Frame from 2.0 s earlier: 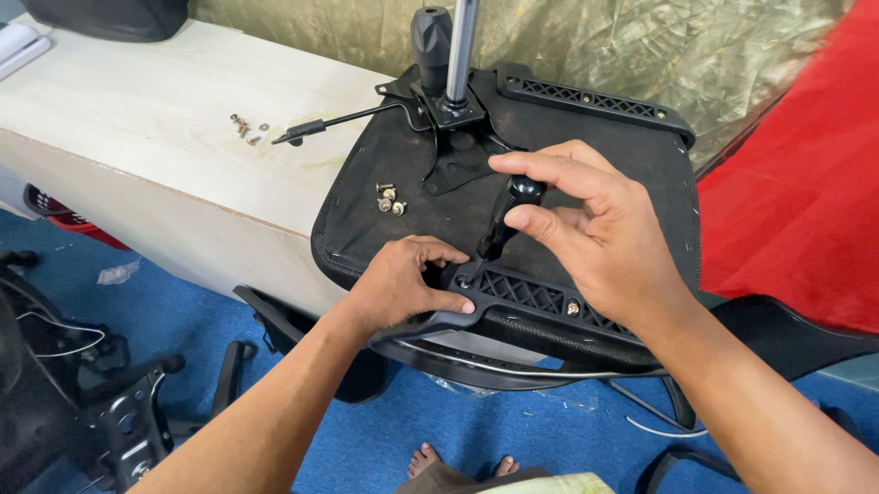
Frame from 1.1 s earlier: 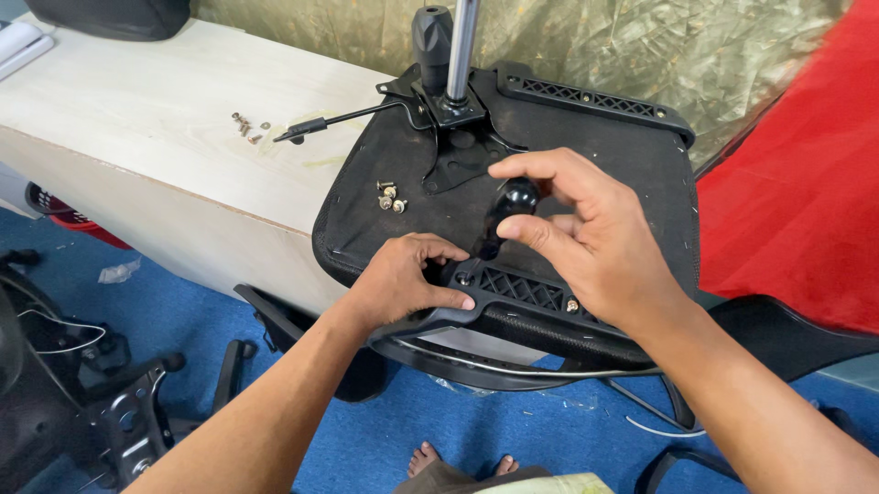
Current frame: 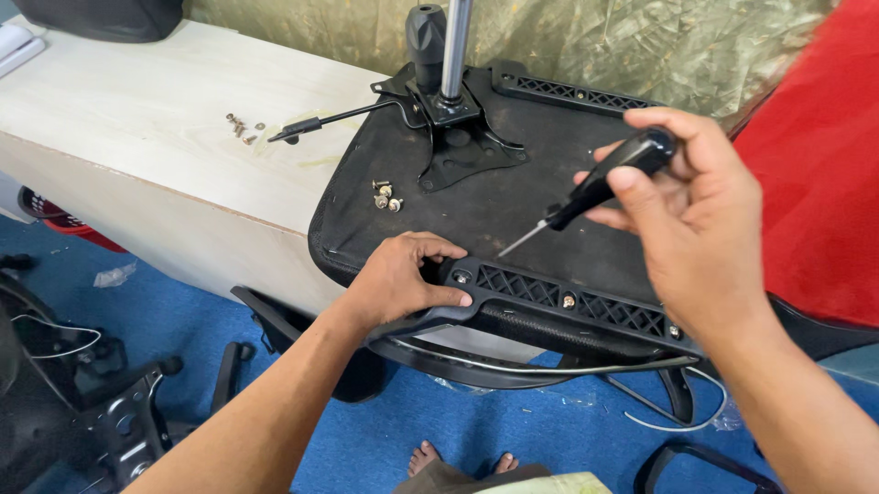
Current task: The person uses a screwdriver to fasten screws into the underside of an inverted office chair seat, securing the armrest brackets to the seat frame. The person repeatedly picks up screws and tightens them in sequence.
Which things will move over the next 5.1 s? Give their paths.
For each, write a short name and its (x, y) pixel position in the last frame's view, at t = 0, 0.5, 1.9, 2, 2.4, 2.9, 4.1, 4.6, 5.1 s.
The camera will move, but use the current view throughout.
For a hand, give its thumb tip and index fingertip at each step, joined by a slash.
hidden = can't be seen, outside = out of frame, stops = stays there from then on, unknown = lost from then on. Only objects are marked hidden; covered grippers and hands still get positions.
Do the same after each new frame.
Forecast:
black-handled screwdriver: (593, 189) (695, 237) (632, 241) (634, 242) (636, 241) (641, 255) (644, 241) (653, 254) (653, 251)
left hand: (466, 307)/(464, 257) (501, 325)/(507, 264) (511, 317)/(510, 265) (513, 314)/(511, 263) (514, 315)/(513, 266) (516, 317)/(512, 267) (515, 310)/(509, 261) (517, 315)/(508, 263) (520, 318)/(507, 263)
right hand: (619, 176)/(632, 123) (718, 211)/(746, 151) (669, 231)/(650, 189) (656, 231)/(643, 187) (688, 229)/(652, 187) (659, 246)/(651, 201) (671, 223)/(658, 182) (674, 244)/(660, 206) (699, 237)/(660, 200)

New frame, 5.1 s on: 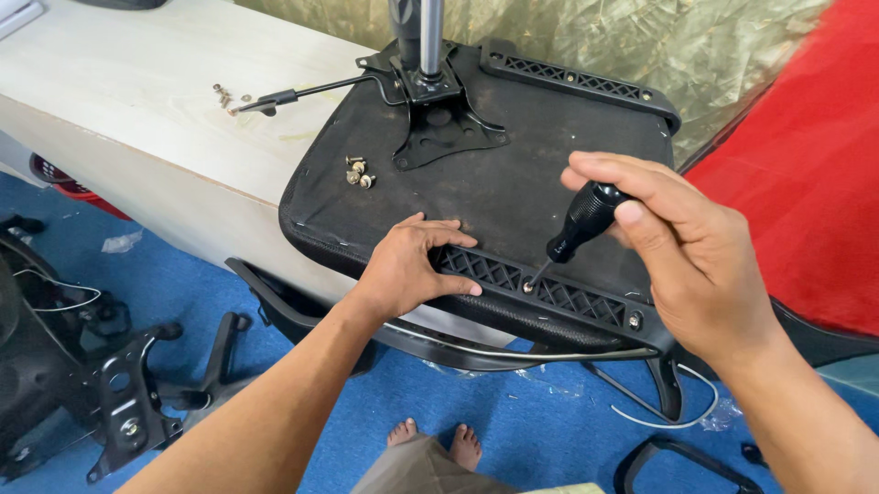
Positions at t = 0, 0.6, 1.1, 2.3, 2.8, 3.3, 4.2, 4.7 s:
right hand: (624, 211)/(589, 173) (622, 201)/(603, 160) (606, 201)/(596, 164) (614, 205)/(603, 164) (617, 206)/(603, 165) (633, 208)/(610, 170) (603, 224)/(591, 181) (605, 221)/(589, 184)

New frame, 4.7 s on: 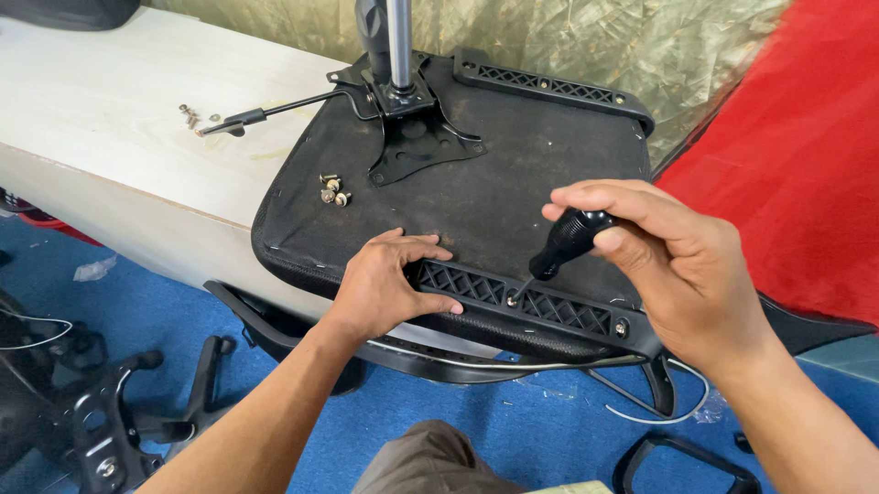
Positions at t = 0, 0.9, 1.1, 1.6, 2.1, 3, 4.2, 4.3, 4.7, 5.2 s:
black-handled screwdriver: (560, 246) (557, 246) (555, 246) (557, 249) (570, 241) (563, 245) (443, 211) (442, 212) (410, 218) (413, 219)
left hand: (457, 315)/(445, 256) (458, 313)/(446, 255) (458, 313)/(446, 256) (458, 314)/(445, 256) (458, 312)/(444, 256) (457, 316)/(444, 257) (436, 306)/(412, 252) (436, 306)/(412, 252) (434, 306)/(403, 256) (435, 306)/(405, 258)
right hand: (591, 241)/(572, 202) (571, 248)/(567, 192) (574, 241)/(563, 185) (571, 245)/(564, 194) (597, 240)/(587, 173) (571, 256)/(567, 175) (446, 215)/(448, 148) (445, 218)/(442, 146) (428, 218)/(401, 153) (421, 218)/(389, 158)

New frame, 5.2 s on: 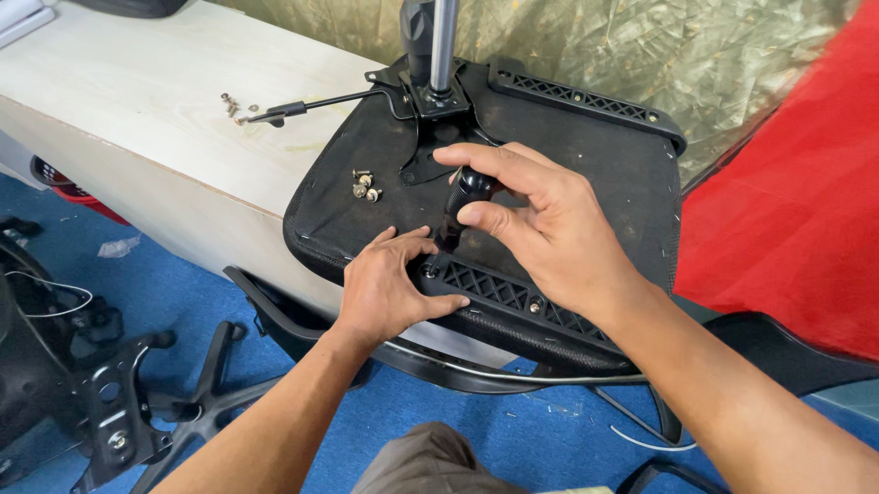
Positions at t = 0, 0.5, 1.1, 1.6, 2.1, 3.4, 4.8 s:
right hand: (464, 212)/(440, 151) (479, 196)/(449, 144) (489, 197)/(452, 152) (464, 202)/(440, 160) (483, 200)/(452, 157) (462, 216)/(439, 172) (465, 206)/(443, 144)

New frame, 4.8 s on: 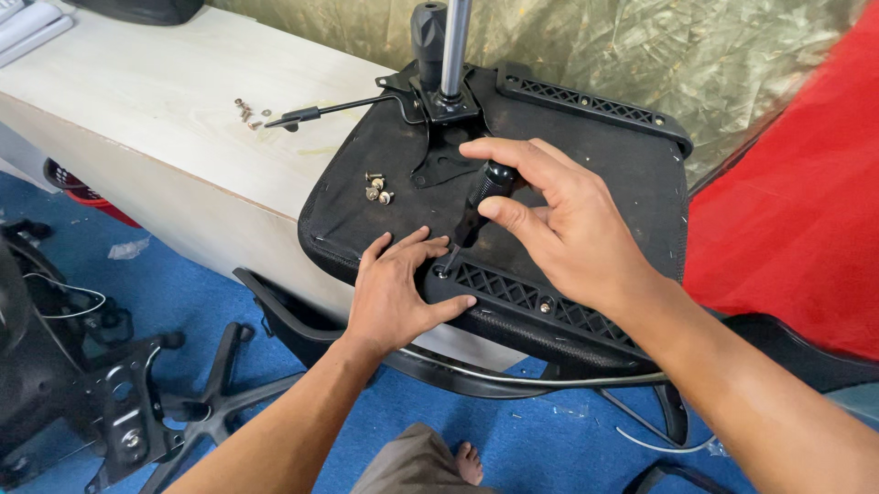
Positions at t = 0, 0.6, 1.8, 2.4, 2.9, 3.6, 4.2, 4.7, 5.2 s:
black-handled screwdriver: (478, 210) (461, 215) (453, 206) (450, 202) (458, 201) (450, 198) (452, 207) (474, 203) (509, 201)
left hand: (468, 307)/(441, 255) (454, 335)/(446, 247) (438, 334)/(444, 249) stops
right hand: (485, 206)/(465, 146) (467, 222)/(453, 158) (456, 208)/(448, 154) (449, 203)/(444, 133) (460, 207)/(457, 146) (447, 213)/(446, 138) (457, 212)/(452, 151) (471, 214)/(486, 143) (516, 203)/(538, 134)

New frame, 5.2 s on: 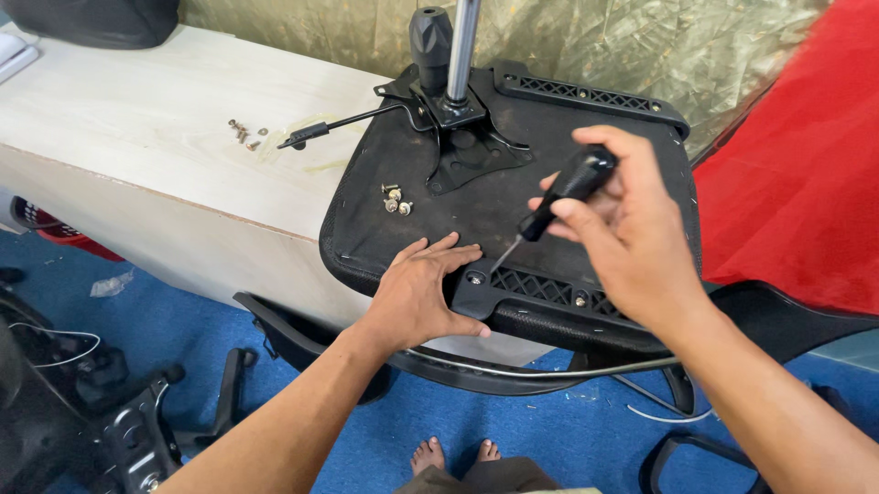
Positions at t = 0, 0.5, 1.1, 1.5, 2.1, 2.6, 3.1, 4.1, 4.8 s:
black-handled screwdriver: (555, 203) (664, 225) (672, 244) (673, 253) (665, 250) (664, 246) (671, 254) stops
left hand: (484, 339)/(475, 252) (525, 308)/(511, 258) (533, 312)/(519, 263) (539, 316)/(518, 265) stops
right hand: (562, 204)/(580, 135) (679, 229)/(706, 159) (680, 253)/(704, 188) (683, 261)/(705, 194) (670, 251)/(688, 188) (693, 239)/(683, 173) (678, 255)/(673, 192) (718, 238)/(682, 201) (693, 237)/(668, 206)

